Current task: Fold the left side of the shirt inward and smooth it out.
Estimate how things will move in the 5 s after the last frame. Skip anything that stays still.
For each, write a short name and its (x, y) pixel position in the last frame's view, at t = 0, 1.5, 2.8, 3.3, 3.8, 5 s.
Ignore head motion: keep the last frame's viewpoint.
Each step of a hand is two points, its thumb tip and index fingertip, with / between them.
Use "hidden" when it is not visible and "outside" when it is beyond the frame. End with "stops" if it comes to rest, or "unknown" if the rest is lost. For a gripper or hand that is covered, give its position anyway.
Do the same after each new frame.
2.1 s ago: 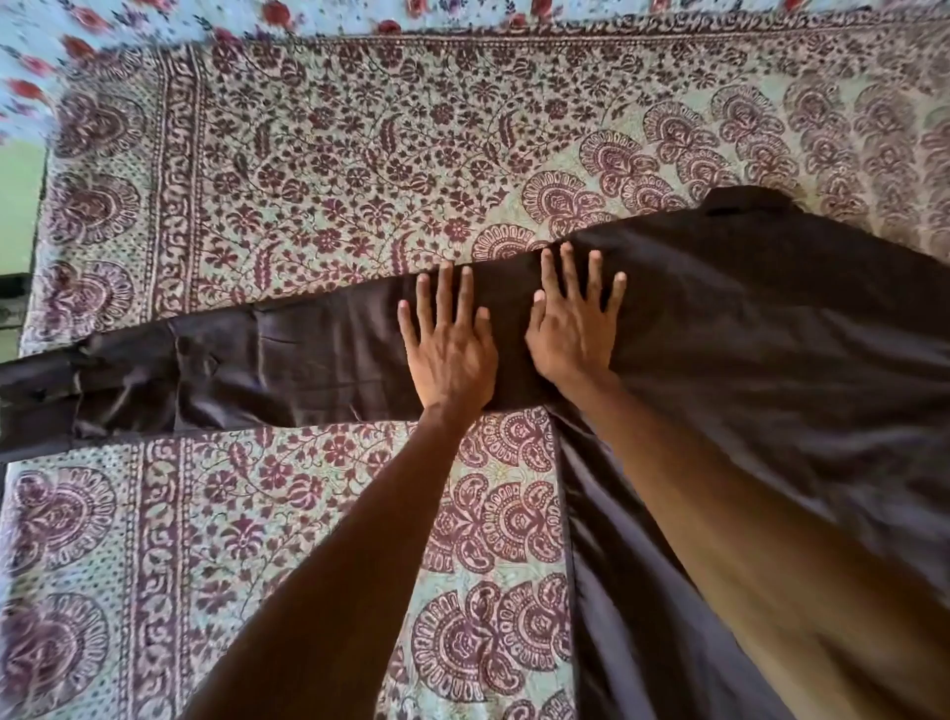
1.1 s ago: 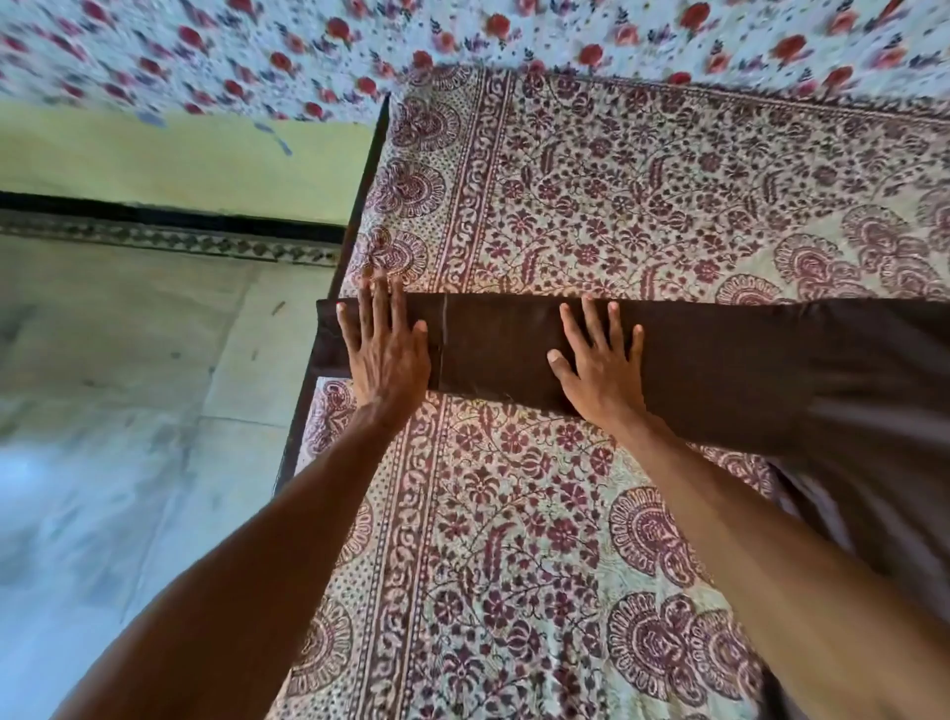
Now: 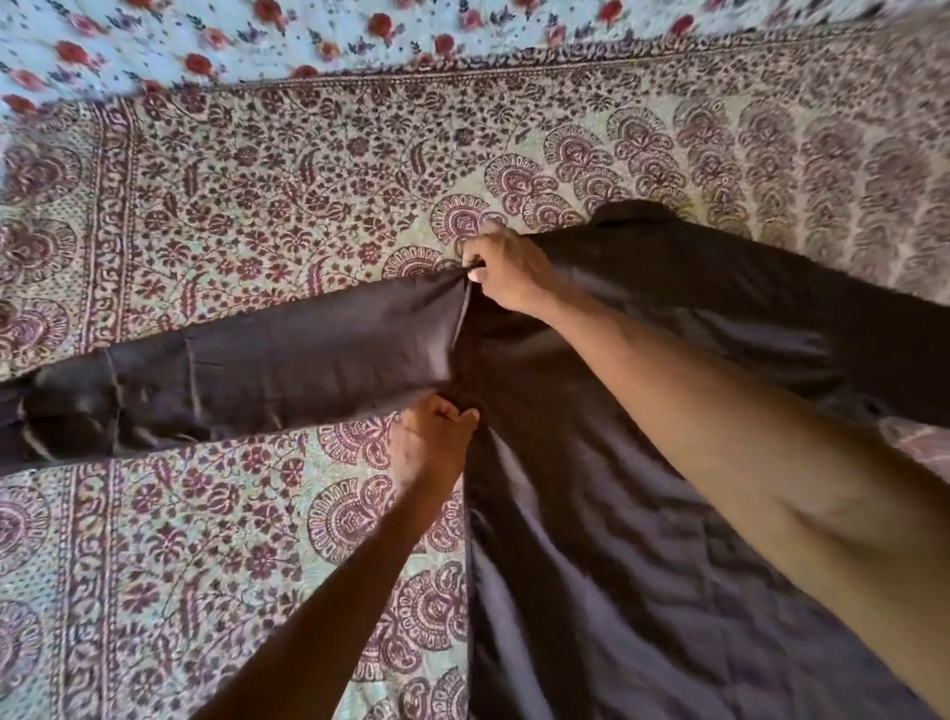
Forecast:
dark brown long-sleeved shirt: (638, 468) (712, 491) (730, 522) (726, 508) stops
left hand: (475, 409)/(460, 426) (601, 677)/(576, 645) outside outside (464, 426)/(472, 398) (613, 422)/(618, 424)
right hand: (476, 273)/(468, 265) (628, 549)/(659, 543) outside outside (563, 483)/(559, 503) (640, 559)/(617, 532)

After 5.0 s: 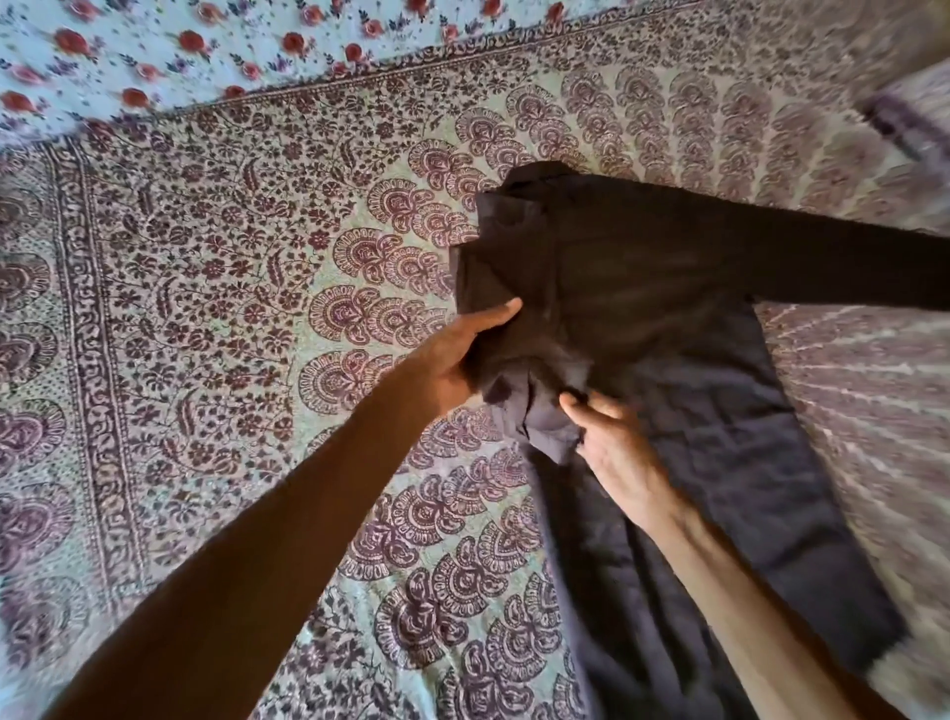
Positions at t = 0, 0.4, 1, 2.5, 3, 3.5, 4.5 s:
dark brown long-sleeved shirt: (661, 401) (658, 407) (631, 407) (635, 410) (625, 384) (626, 389) (633, 409)
left hand: (525, 312)/(534, 319) (587, 407)/(602, 405) (578, 522)/(577, 524) (522, 299)/(504, 299) (501, 217)/(498, 178) (497, 210)/(496, 203) (523, 361)/(514, 373)
right hand: (553, 396)/(543, 394) (648, 503)/(660, 530) (661, 611)/(664, 618) (604, 329)/(610, 313) (542, 311)/(550, 263) (527, 312)/(537, 265) (559, 405)/(575, 358)

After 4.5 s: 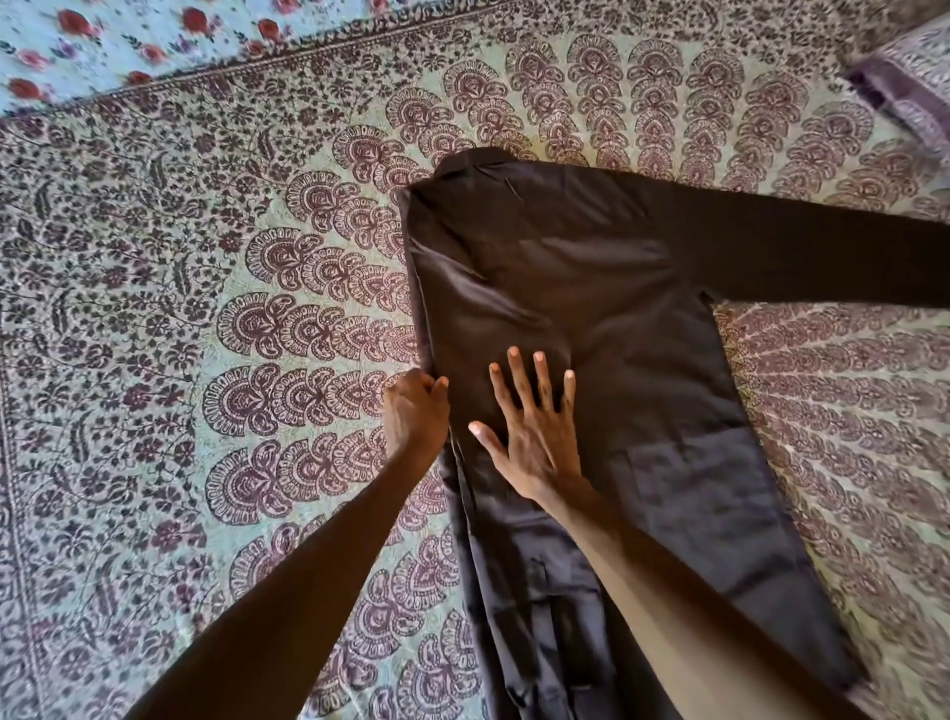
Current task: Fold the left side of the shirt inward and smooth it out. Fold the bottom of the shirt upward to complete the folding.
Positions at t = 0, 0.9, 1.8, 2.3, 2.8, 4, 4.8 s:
dark brown long-sleeved shirt: (586, 416) (593, 419) (585, 418) (568, 426) (568, 426) (505, 415) (516, 425)
left hand: (441, 376)/(433, 388) (514, 655)/(494, 687) outside/(529, 666) (559, 662)/(565, 621) (660, 356)/(648, 354) (522, 193)/(515, 194) (524, 260)/(521, 238)
right hand: (479, 423)/(501, 370) (591, 646)/(614, 641) (603, 698)/(618, 682) (692, 643)/(695, 637) (744, 372)/(750, 370) (569, 363)/(570, 330) (549, 420)/(557, 393)

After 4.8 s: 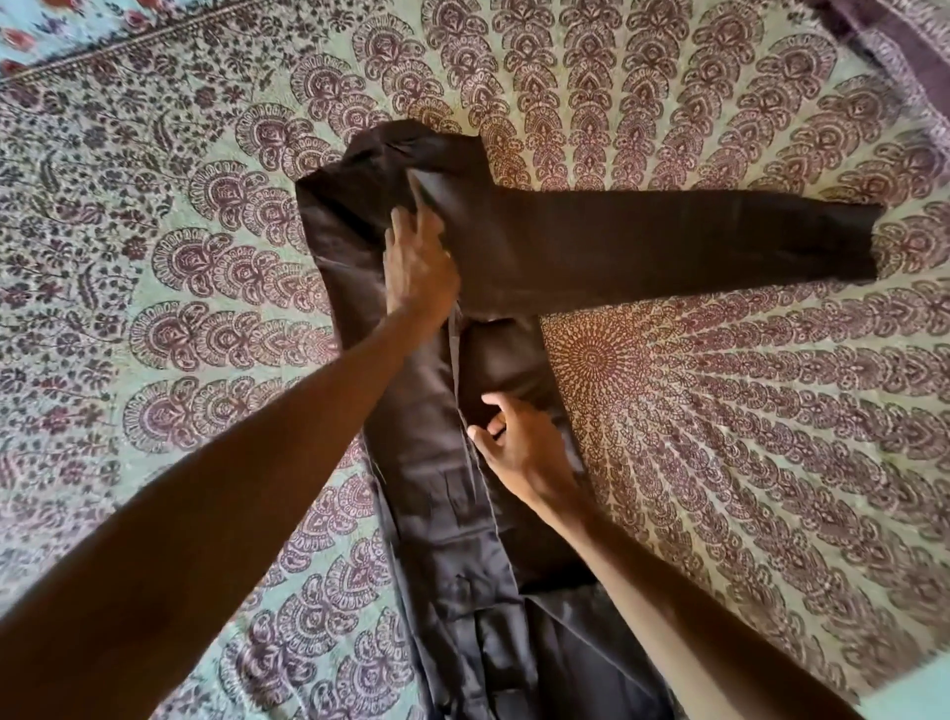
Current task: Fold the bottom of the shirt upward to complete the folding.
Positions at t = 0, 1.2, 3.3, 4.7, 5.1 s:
dark brown long-sleeved shirt: (460, 416) (461, 394) (466, 429) (468, 421) (476, 444)
left hand: (433, 255)/(430, 229) (527, 639)/(518, 648) (429, 341)/(413, 328) (481, 451)/(459, 396) (476, 358)/(451, 308)
right hand: (469, 422)/(481, 391) outside (539, 661)/(556, 625) (574, 522)/(589, 489) (516, 351)/(518, 293)

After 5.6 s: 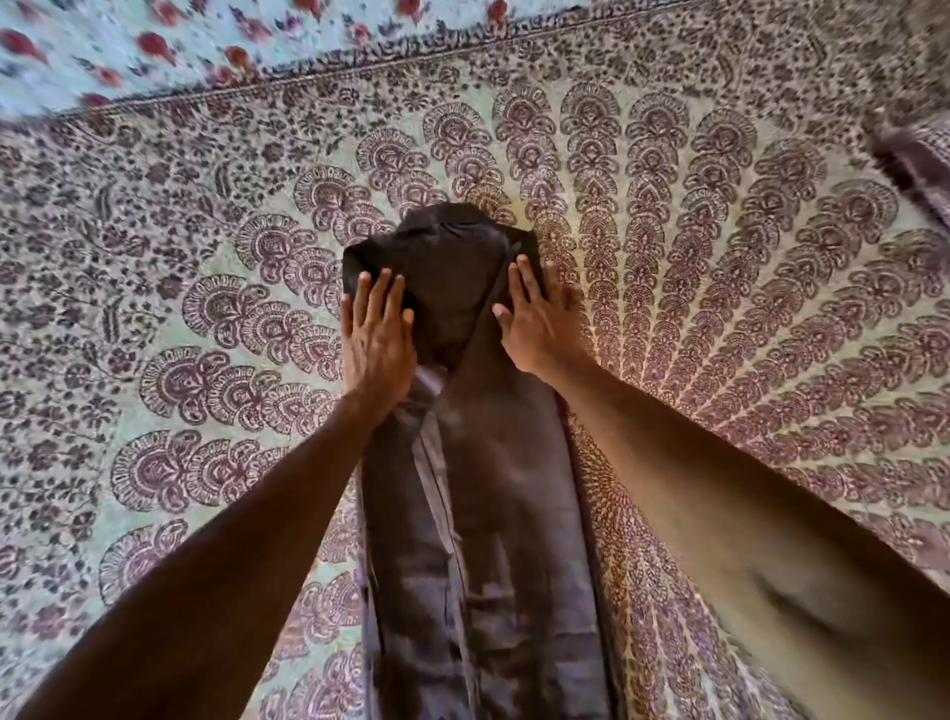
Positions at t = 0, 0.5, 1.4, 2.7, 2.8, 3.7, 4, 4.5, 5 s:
dark brown long-sleeved shirt: (468, 475) (466, 456) (471, 462) (473, 480) (472, 480) (485, 575) (488, 600) (486, 617) (475, 637)
left hand: (405, 313)/(397, 283) (358, 289)/(366, 267) (436, 334)/(402, 296) (464, 384)/(452, 336) (460, 389)/(448, 339) outside outside outside outside
right hand: (498, 306)/(518, 268) (521, 272)/(509, 245) (482, 311)/(518, 275) (508, 290)/(541, 256) (510, 347)/(544, 308) outside outside outside (627, 704)/(609, 690)

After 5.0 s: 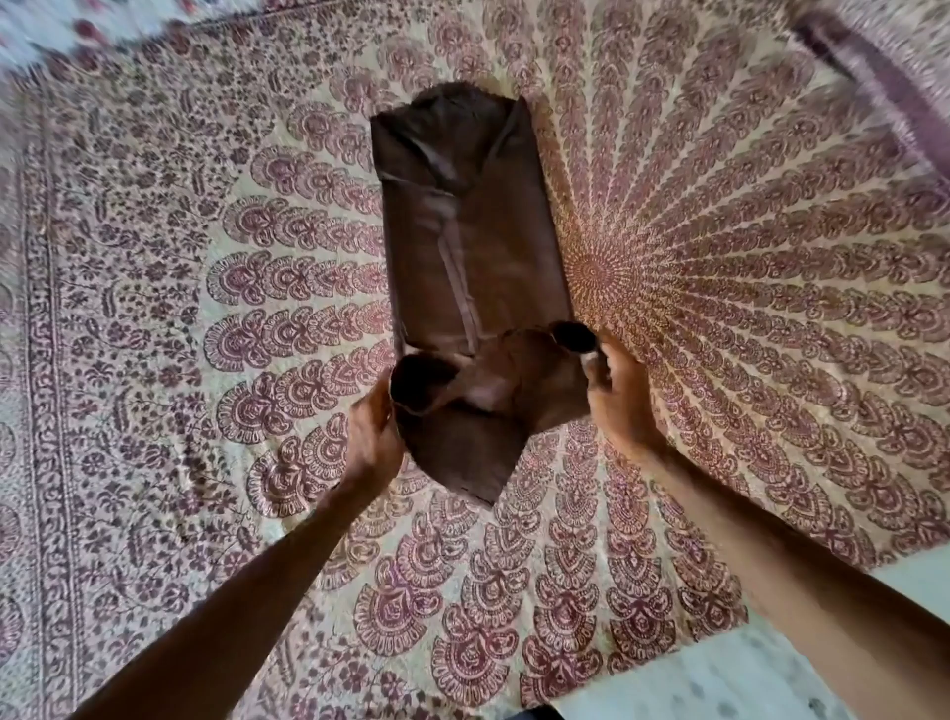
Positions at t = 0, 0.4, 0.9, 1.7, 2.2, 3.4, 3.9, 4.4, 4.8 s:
dark brown long-sleeved shirt: (478, 297) (471, 252) (472, 240) (473, 238) (468, 224) (458, 150) stops
left hand: (409, 391)/(420, 374) (400, 277)/(405, 313) (398, 269)/(400, 290) (368, 317)/(400, 310) (394, 295)/(406, 290) (385, 154)/(379, 169) (384, 134)/(379, 148) (379, 148)/(372, 154) (391, 138)/(379, 149)
right hand: (586, 350)/(575, 350) (556, 243)/(550, 267) (547, 246)/(551, 265) (595, 288)/(556, 280) (547, 260)/(535, 264) (518, 130)/(536, 138) (534, 119)/(539, 126) (514, 126)/(534, 121) (512, 149)/(514, 149)

